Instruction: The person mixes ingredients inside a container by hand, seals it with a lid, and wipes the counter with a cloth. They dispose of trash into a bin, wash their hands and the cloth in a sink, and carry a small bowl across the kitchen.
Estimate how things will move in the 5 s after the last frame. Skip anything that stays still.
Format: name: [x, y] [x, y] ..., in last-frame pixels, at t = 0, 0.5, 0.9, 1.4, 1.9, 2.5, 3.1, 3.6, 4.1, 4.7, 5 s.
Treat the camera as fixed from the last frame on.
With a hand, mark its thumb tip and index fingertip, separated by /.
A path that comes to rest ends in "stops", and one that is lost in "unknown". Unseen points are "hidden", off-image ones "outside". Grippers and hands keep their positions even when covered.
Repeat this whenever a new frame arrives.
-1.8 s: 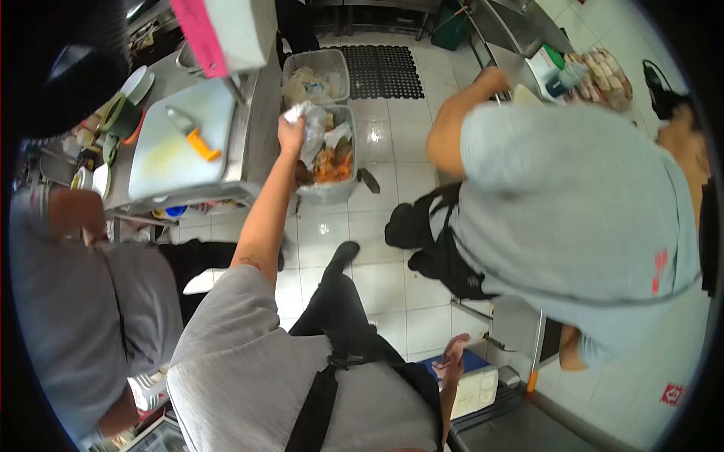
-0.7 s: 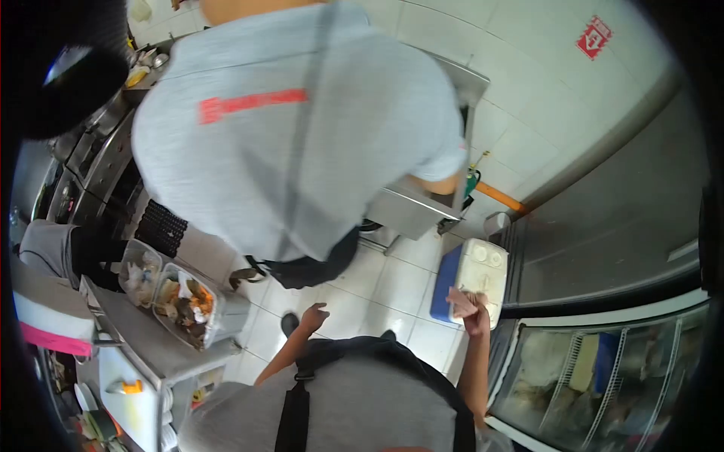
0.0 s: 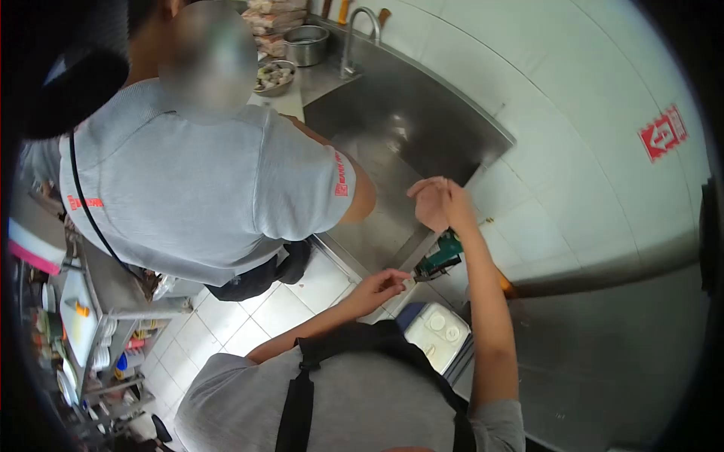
pink cloth: [431, 207] [373, 105] [355, 91] [375, 91] [369, 109] [383, 98] [372, 120] [371, 115] [370, 110] [366, 104] [367, 102]
left hand: [398, 289]/[405, 278] [385, 216]/[383, 207] [383, 142]/[373, 138] [365, 90]/[363, 98] [355, 97]/[352, 103] [388, 84]/[383, 93] [357, 88]/[362, 99] [383, 101]/[379, 110] [353, 101]/[371, 110] [376, 113]/[369, 107] [371, 106]/[361, 98]
right hand: [438, 187]/[440, 188] [366, 78]/[364, 73] [352, 77]/[347, 72] [373, 70]/[365, 77] [365, 93]/[361, 96] [377, 88]/[366, 95] [374, 88]/[364, 95] [369, 114]/[369, 122] [364, 84]/[366, 94] [365, 94]/[367, 94] [357, 91]/[357, 97]

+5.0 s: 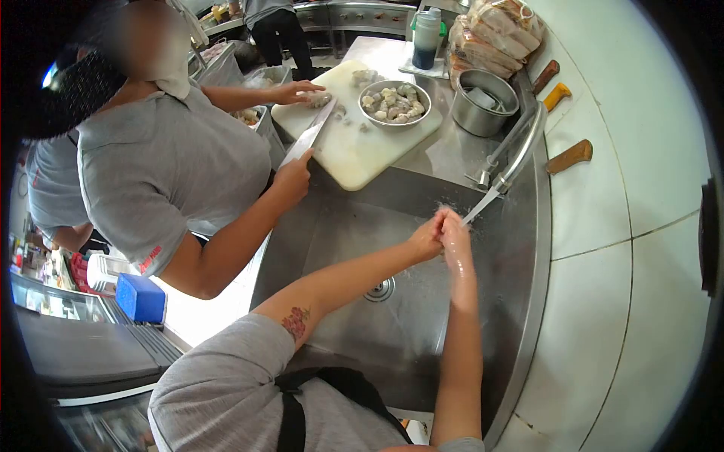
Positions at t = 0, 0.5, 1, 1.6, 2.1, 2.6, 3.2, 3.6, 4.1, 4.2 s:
pink cloth: [451, 234] [453, 232] [437, 242] [391, 293] [409, 292] [338, 314] [249, 334] [164, 327] [130, 324] [131, 320]
left hand: [452, 241]/[457, 222] [460, 230]/[456, 221] [437, 251]/[436, 239] [399, 269]/[408, 278] [409, 290]/[405, 292] [376, 376]/[373, 376] [245, 341]/[249, 336] [152, 319]/[158, 315] [127, 327]/[129, 325] [128, 323]/[130, 323]
right hand: [446, 213]/[437, 219] [476, 183]/[466, 182] [441, 239]/[424, 234] [397, 273]/[406, 271] [418, 288]/[421, 279] [348, 337]/[347, 342] [360, 318]/[360, 309] [178, 318]/[185, 322] [41, 326]/[42, 327] [40, 319]/[40, 318]

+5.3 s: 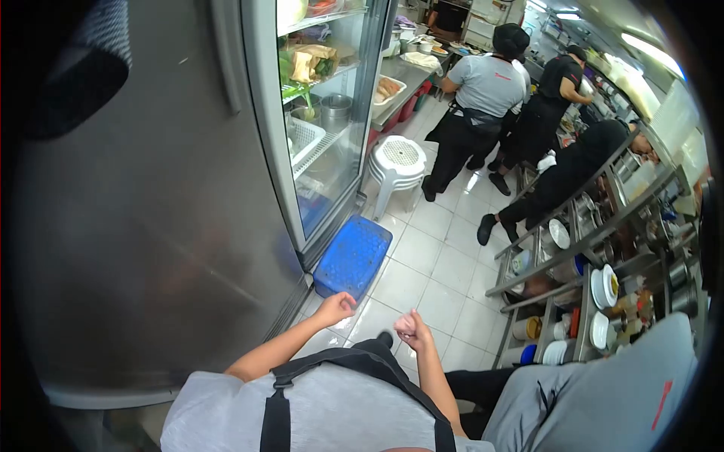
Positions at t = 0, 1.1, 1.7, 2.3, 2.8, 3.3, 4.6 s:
pink cloth: [405, 325] hidden hidden hidden hidden hidden [378, 75]
left hand: [352, 316]/[351, 307] [319, 350]/[333, 354] [353, 421]/[348, 421] [384, 437]/[385, 435] outside [345, 313]/[344, 310] [394, 249]/[391, 248]
right hand: [410, 312]/[405, 317] [389, 241]/[387, 243] [251, 360]/[246, 360] [129, 415]/[111, 384] outside outside [500, 131]/[499, 123]

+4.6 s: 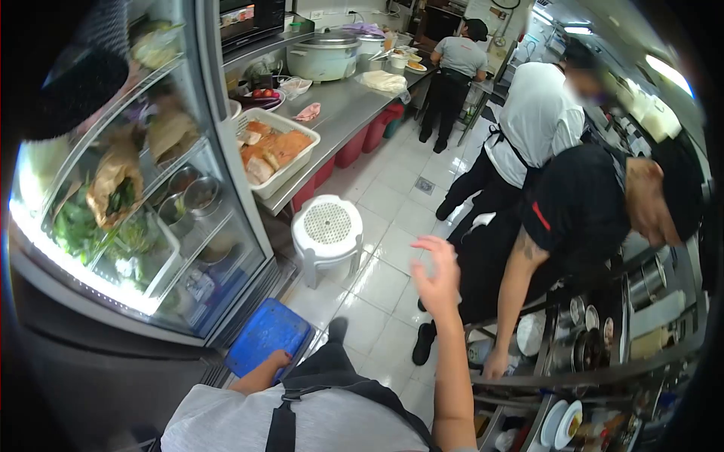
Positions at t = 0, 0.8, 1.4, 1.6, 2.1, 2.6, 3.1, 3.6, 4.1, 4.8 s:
small white bowl: hidden hidden hidden hidden hidden [403, 26] [395, 31] [390, 37] [401, 48] [432, 85]
left hand: [293, 362]/[292, 358] [364, 194]/[358, 198] [391, 147]/[390, 149] [407, 128]/[402, 129] [411, 127]/[407, 130] [397, 113]/[394, 118] [405, 97]/[404, 101] [431, 101]/[431, 105] unknown
right hand: [420, 275]/[423, 258] [436, 222]/[439, 225] [434, 144]/[435, 147] [446, 138]/[450, 140] [429, 69]/[427, 69] [413, 43]/[412, 42] [395, 36]/[395, 35] [392, 38]/[391, 36] unknown

